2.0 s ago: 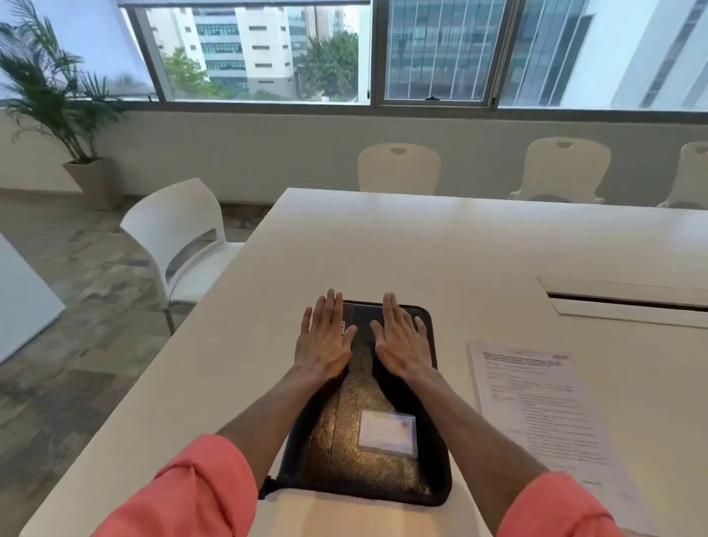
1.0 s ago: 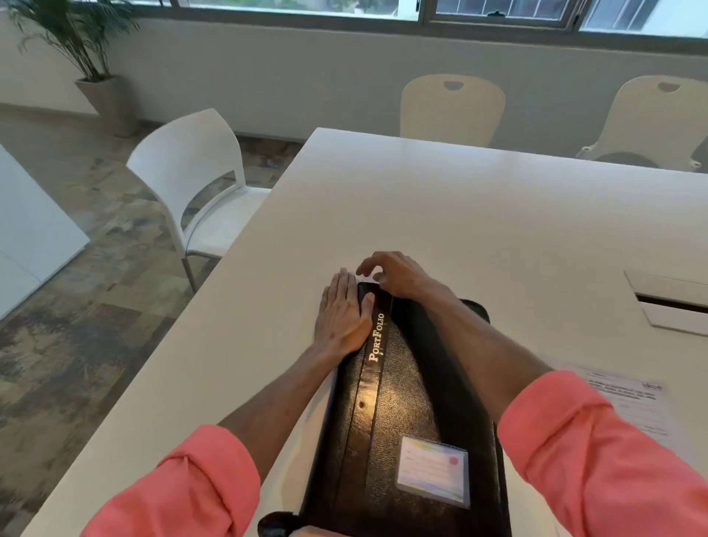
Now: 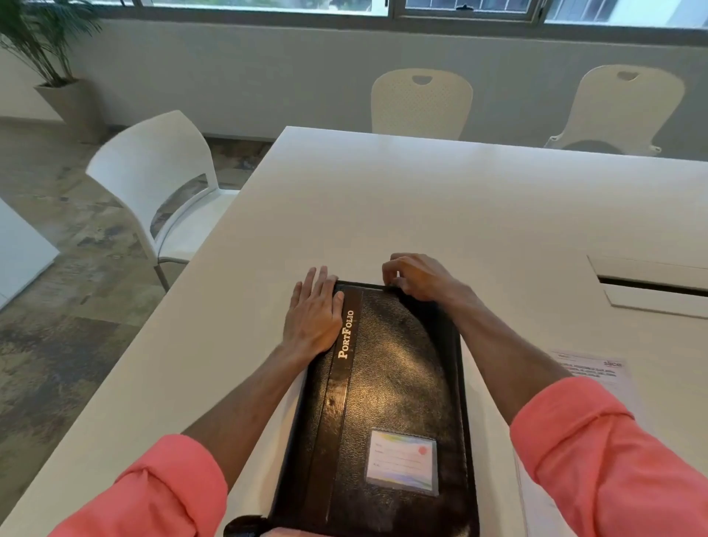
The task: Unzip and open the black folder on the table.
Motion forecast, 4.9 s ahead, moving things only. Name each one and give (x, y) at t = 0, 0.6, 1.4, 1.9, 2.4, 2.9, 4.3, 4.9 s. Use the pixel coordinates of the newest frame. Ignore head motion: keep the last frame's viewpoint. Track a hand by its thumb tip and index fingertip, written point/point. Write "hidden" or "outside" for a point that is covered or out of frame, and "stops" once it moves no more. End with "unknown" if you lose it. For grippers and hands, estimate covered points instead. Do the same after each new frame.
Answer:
left hand: (338, 291)/(334, 275) (337, 292)/(332, 273) (447, 343)/(446, 308) (447, 343)/(447, 307) (439, 359)/(433, 319) (395, 398)/(387, 352) (324, 427)/(313, 383) (302, 445)/(306, 398)
right hand: (392, 278)/(391, 283) (455, 293)/(449, 294) (481, 319)/(474, 318) (477, 361)/(471, 358) (474, 421)/(473, 417) (480, 478)/(475, 468) outside outside

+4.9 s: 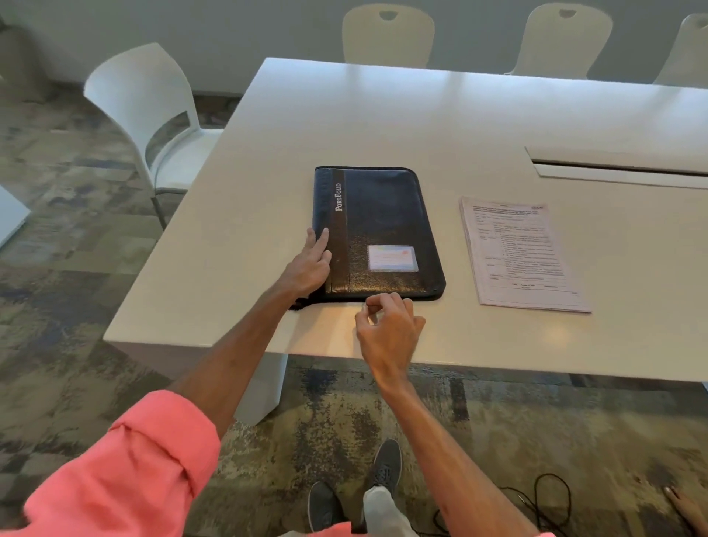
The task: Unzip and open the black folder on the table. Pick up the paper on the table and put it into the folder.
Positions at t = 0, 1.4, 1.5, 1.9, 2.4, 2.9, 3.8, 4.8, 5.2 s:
black zippered portfolio folder: (372, 230) (372, 232) (372, 232) (372, 232) (372, 232) (379, 231) (327, 211) (312, 237) (310, 233)
left hand: (328, 250)/(326, 228) (304, 261)/(310, 254) (308, 260)/(311, 250) (343, 237)/(331, 220) (352, 221)/(333, 207) (348, 207)/(332, 198) (296, 101)/(304, 70) (230, 201)/(201, 187) (248, 183)/(203, 178)
right hand: (362, 310)/(366, 305) (292, 309)/(300, 312) (309, 296)/(315, 307) (408, 258)/(408, 254) (427, 238)/(434, 233) (436, 223)/(436, 231) (332, 147)/(316, 137) (291, 217)/(298, 194) (302, 212)/(311, 191)

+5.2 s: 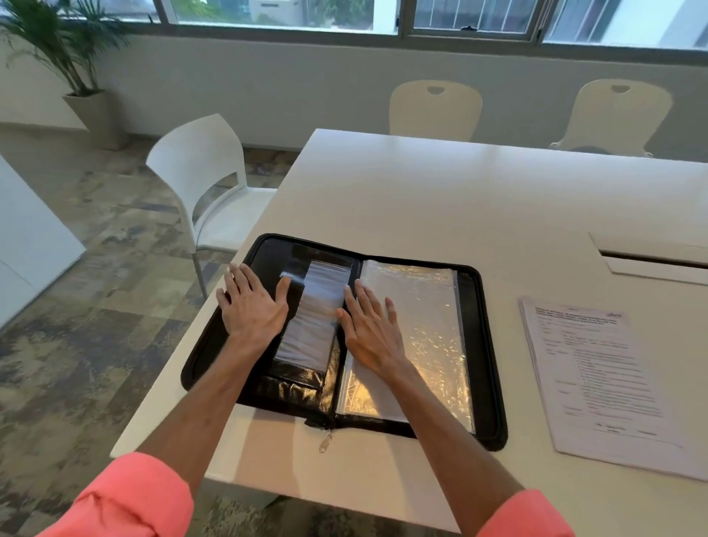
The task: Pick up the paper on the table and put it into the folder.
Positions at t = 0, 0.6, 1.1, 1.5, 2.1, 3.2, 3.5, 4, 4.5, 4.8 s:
printed paper sheets: (603, 379) (603, 379) (603, 379) (597, 383) (604, 377) outside (681, 316) (627, 288) (471, 270) (425, 262)
left hand: (285, 277)/(240, 266) (482, 309)/(445, 273) (569, 342)/(532, 302) (563, 343)/(528, 326) (551, 346)/(528, 328) (638, 261)/(634, 242) (616, 307)/(605, 282) (556, 267)/(561, 258) (425, 250)/(439, 243) (384, 243)/(397, 234)
right hand: (341, 311)/(350, 284) (518, 322)/(522, 298) (634, 353)/(643, 336) (637, 361)/(661, 364) (649, 359)/(660, 347) outside (672, 350)/(678, 331) (639, 319)/(634, 300) (500, 264)/(489, 260) (453, 255)/(446, 254)

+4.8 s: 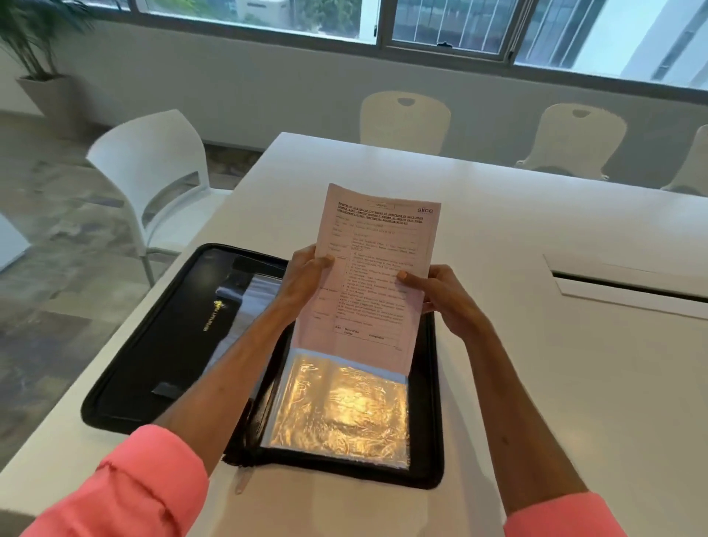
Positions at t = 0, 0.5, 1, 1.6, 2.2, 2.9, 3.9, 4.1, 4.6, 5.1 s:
printed paper sheets: (368, 281) (384, 248) (442, 218) (444, 209) (443, 187) (411, 193) (389, 226) (388, 227) (380, 228) (370, 247)
left hand: (329, 258)/(344, 249) (305, 249)/(314, 256) (353, 299)/(356, 280) (346, 300)/(352, 292) (356, 303)/(362, 283) (362, 301)/(365, 285) (329, 276)/(331, 274) (320, 270)/(323, 269) (318, 269)/(322, 263) (324, 269)/(326, 267)
right hand: (400, 275)/(395, 272) (414, 255)/(410, 256) (453, 243)/(456, 237) (450, 235)/(456, 228) (449, 218)/(453, 213) (424, 222)/(422, 221) (411, 233)/(407, 232) (412, 234)/(409, 235) (406, 231)/(403, 231) (395, 245)/(393, 244)

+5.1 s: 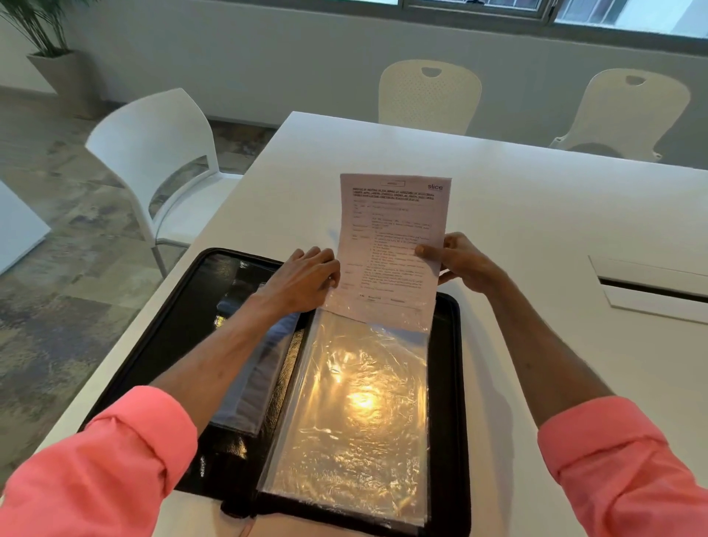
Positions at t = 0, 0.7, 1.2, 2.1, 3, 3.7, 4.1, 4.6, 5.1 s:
printed paper sheets: (387, 252) (388, 263) (385, 255) (373, 278) (373, 313) (366, 356) (364, 369) (361, 394) (356, 403)
left hand: (335, 278)/(337, 275) (390, 287)/(385, 284) (431, 289)/(425, 289) (379, 293)/(378, 287) (374, 293)/(370, 290) (366, 288)/(363, 286) (364, 281)/(364, 280) (364, 283)/(365, 284) (370, 291)/(369, 286)
right hand: (417, 251)/(414, 249) (411, 262)/(409, 256) (412, 257)/(410, 249) (412, 239)/(411, 236) (406, 250)/(405, 248) (404, 274)/(401, 277) (401, 284)/(398, 285) (401, 307)/(399, 307) (400, 299)/(400, 301)

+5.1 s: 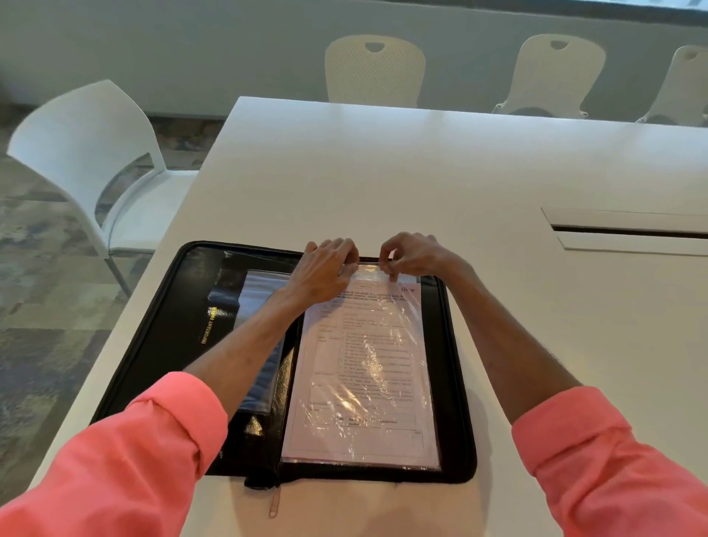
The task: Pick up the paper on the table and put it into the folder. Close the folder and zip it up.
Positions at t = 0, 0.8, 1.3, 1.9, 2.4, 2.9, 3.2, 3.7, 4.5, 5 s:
black zippered portfolio folder: (288, 360) (288, 360) (288, 360) (288, 366) (280, 382) (346, 390) (377, 375) (383, 356) stops
printed paper sheets: (362, 365) (365, 387) (365, 387) (365, 387) (365, 387) (365, 387) (365, 387) hidden hidden hidden
left hand: (355, 264)/(352, 259) (302, 321)/(292, 288) (178, 348)/(158, 320) (126, 342)/(124, 337) (134, 314)/(159, 281) (318, 342)/(324, 285) (370, 362)/(378, 313) (375, 362)/(376, 323) (345, 369)/(355, 338) (268, 430)/(294, 427)
right hand: (384, 267)/(383, 269) (335, 310)/(338, 284) (233, 345)/(239, 310) (206, 357)/(218, 319) (226, 326)/(235, 304) (370, 250)/(345, 277) (426, 299)/(416, 315) (452, 344)/(455, 336) (378, 367)/(387, 331) (293, 475)/(304, 486)

